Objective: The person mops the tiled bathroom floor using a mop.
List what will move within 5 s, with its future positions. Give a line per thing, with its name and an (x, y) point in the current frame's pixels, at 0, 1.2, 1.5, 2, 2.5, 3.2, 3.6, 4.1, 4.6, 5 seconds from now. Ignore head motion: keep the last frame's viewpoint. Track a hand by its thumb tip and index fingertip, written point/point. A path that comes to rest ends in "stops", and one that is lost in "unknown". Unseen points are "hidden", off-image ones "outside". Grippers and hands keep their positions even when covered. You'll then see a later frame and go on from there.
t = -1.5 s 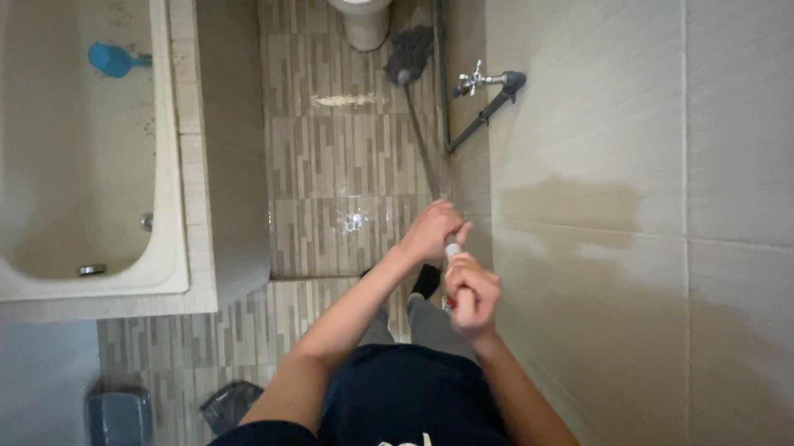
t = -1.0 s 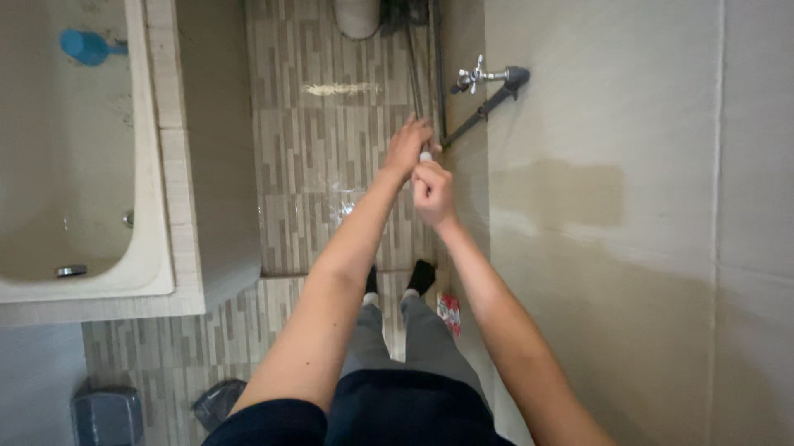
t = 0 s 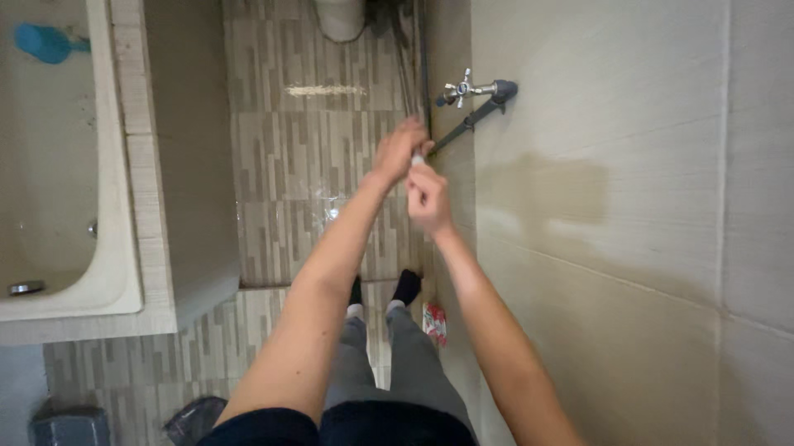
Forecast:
grey string mop with long handle: (407, 93) (404, 91) (421, 166) (420, 144) (417, 151) (401, 86) (407, 158) (408, 141) (417, 135) (406, 162)
left hand: (429, 148)/(420, 149) (423, 142)/(416, 135) (453, 246)/(440, 245) (443, 208)/(440, 211) (450, 221)/(435, 222) (411, 141)/(411, 132) (451, 238)/(431, 246) (443, 200)/(426, 210) (456, 194)/(444, 200) (440, 234)/(425, 243)
right hand: (416, 183)/(416, 186) (410, 171)/(409, 173) (442, 304)/(443, 313) (434, 265)/(434, 269) (432, 277)/(434, 282) (399, 170)/(400, 170) (442, 301)/(437, 308) (427, 256)/(427, 266) (449, 244)/(447, 259) (429, 294)/(427, 304)

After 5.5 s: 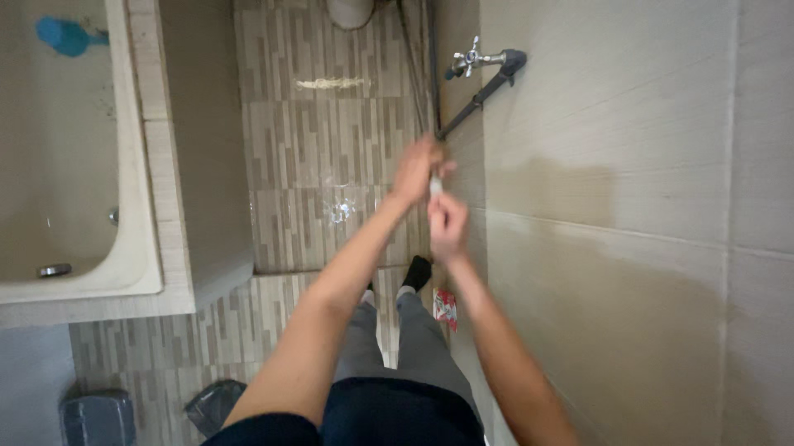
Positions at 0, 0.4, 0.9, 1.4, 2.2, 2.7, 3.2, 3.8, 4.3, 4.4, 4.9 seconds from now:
grey string mop with long handle: (418, 105) (423, 160) (415, 79) (417, 178) (411, 200) (407, 161) (414, 209) (411, 195) (414, 251) (413, 280) (384, 198)
left hand: (449, 167)/(439, 170) (462, 251)/(442, 259) (446, 138)/(435, 137) (445, 278)/(440, 280) (464, 309)/(436, 301) (440, 231)/(428, 234) (444, 293)/(440, 292) (446, 254)/(444, 256) (454, 328)/(447, 330) (462, 347)/(450, 351) (419, 258)/(407, 259)
right hand: (437, 209)/(436, 218) (442, 317)/(440, 331) (432, 163)/(432, 173) (445, 342)/(444, 352) (449, 370)/(441, 381) (418, 278)/(416, 281) (445, 347)/(439, 359) (447, 299)/(448, 318) (455, 401)/(453, 419) (466, 445)/outside (403, 307)/(400, 311)

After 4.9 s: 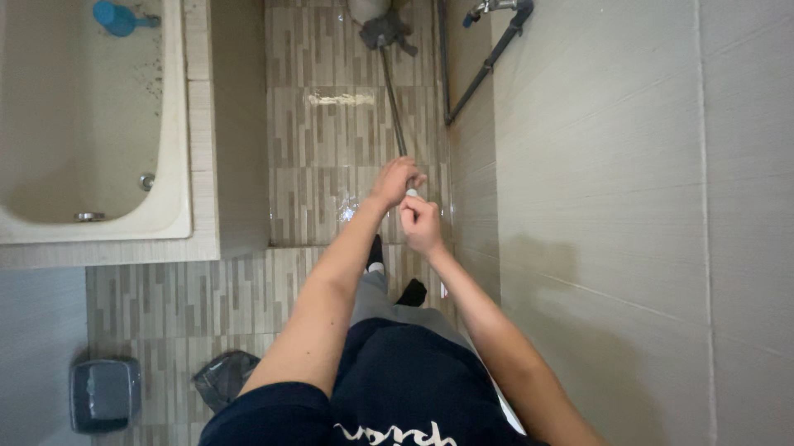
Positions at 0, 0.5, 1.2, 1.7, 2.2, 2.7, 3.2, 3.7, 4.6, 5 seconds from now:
grey string mop with long handle: (396, 118) (407, 198) (405, 153) (401, 188) (359, 111) (342, 158) (319, 97) (309, 146) (283, 133) (276, 101)
left hand: (423, 184)/(412, 186) (452, 266)/(438, 272) (431, 226)/(427, 226) (448, 245)/(438, 249) (387, 183)/(390, 181) (383, 237)/(376, 238) (360, 171)/(353, 166) (366, 217)/(352, 225) (346, 209)/(333, 212) (332, 157)/(324, 166)
right hand: (409, 210)/(407, 214) (447, 320)/(444, 329) (425, 261)/(424, 265) (443, 297)/(442, 306) (384, 208)/(379, 212) (362, 276)/(359, 282) (330, 191)/(328, 193) (339, 265)/(336, 271) (316, 244)/(315, 253) (305, 187)/(301, 193)

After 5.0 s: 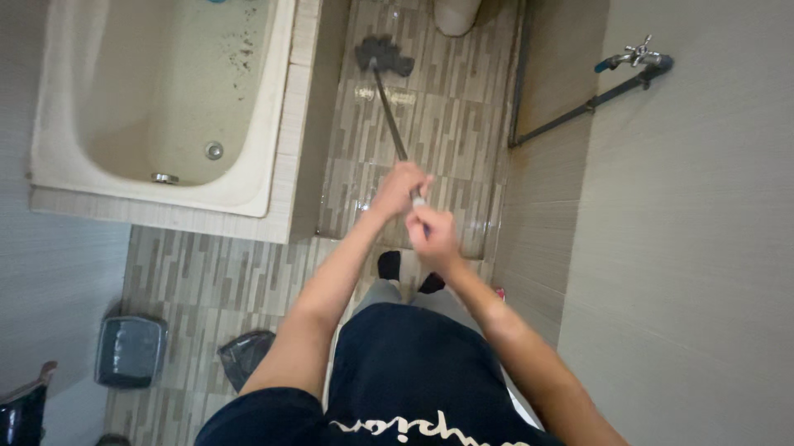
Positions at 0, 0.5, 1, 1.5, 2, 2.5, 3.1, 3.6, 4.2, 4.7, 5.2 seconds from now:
grey string mop with long handle: (393, 126) (392, 108) (371, 104) (377, 119) (345, 143) (341, 106) (363, 119) (339, 226) (349, 227) (329, 313) (337, 249)
left hand: (429, 184)/(418, 192) (431, 173)/(408, 177) (398, 161)/(384, 165) (411, 178)/(400, 178) (383, 192)/(370, 202) (371, 148)/(359, 157) (398, 179)/(387, 185) (377, 277)/(363, 288) (390, 272)/(376, 279) (378, 340)/(360, 349) (370, 295)/(360, 292)
right hand: (416, 220)/(412, 226) (407, 208)/(402, 216) (369, 191)/(366, 194) (393, 219)/(388, 226) (358, 245)/(353, 251) (339, 195)/(337, 197) (375, 224)/(371, 229) (346, 362)/(344, 368) (362, 341)/(358, 349) (336, 444)/outside (334, 356)/(335, 354)

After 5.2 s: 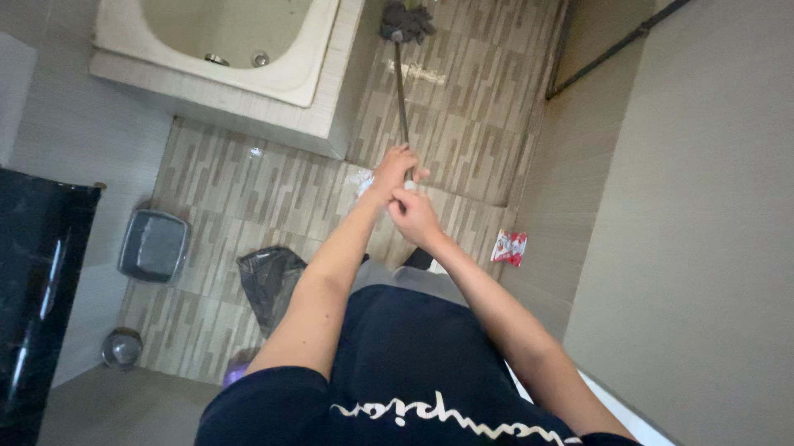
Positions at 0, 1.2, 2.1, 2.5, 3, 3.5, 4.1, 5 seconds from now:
grey string mop with long handle: (402, 109) (380, 120) (395, 117) (399, 183) (397, 129) (404, 174) (408, 124) (416, 123)
left hand: (420, 174)/(410, 169) (400, 180)/(397, 177) (407, 178)/(396, 174) (439, 261)/(413, 260) (407, 199)/(399, 197) (438, 258)/(416, 256) (420, 195)/(415, 184) (424, 177)/(421, 175)
right hand: (391, 202)/(391, 201) (367, 219)/(368, 218) (367, 196)/(367, 197) (412, 300)/(405, 309) (368, 221)/(369, 223) (411, 290)/(405, 297) (384, 211)/(383, 210) (384, 197)/(384, 201)

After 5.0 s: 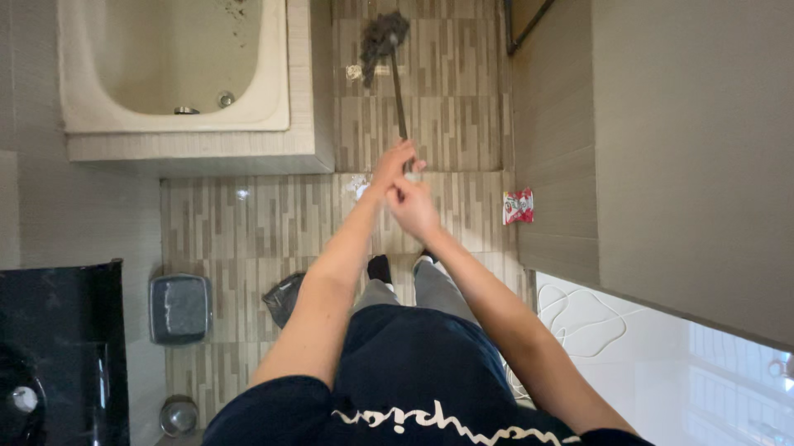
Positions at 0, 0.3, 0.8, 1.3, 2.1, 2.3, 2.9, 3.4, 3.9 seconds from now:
grey string mop with long handle: (401, 109) (412, 120) (412, 135) (432, 115) (444, 166) (436, 164) (459, 134) (450, 119) (486, 130)
left hand: (421, 161)/(417, 160) (446, 187)/(439, 175) (445, 190)/(428, 193) (467, 170)/(450, 172) (471, 226)/(449, 234) (456, 228)/(442, 232) (501, 205)/(480, 205) (459, 170)/(450, 187) (523, 202)/(501, 203)
right hand: (391, 188)/(392, 191) (440, 192)/(432, 197) (430, 218)/(427, 224) (452, 183)/(457, 200) (437, 282)/(459, 294) (417, 292)/(439, 297) (487, 227)/(493, 246) (430, 225)/(446, 234) (519, 229)/(525, 249)

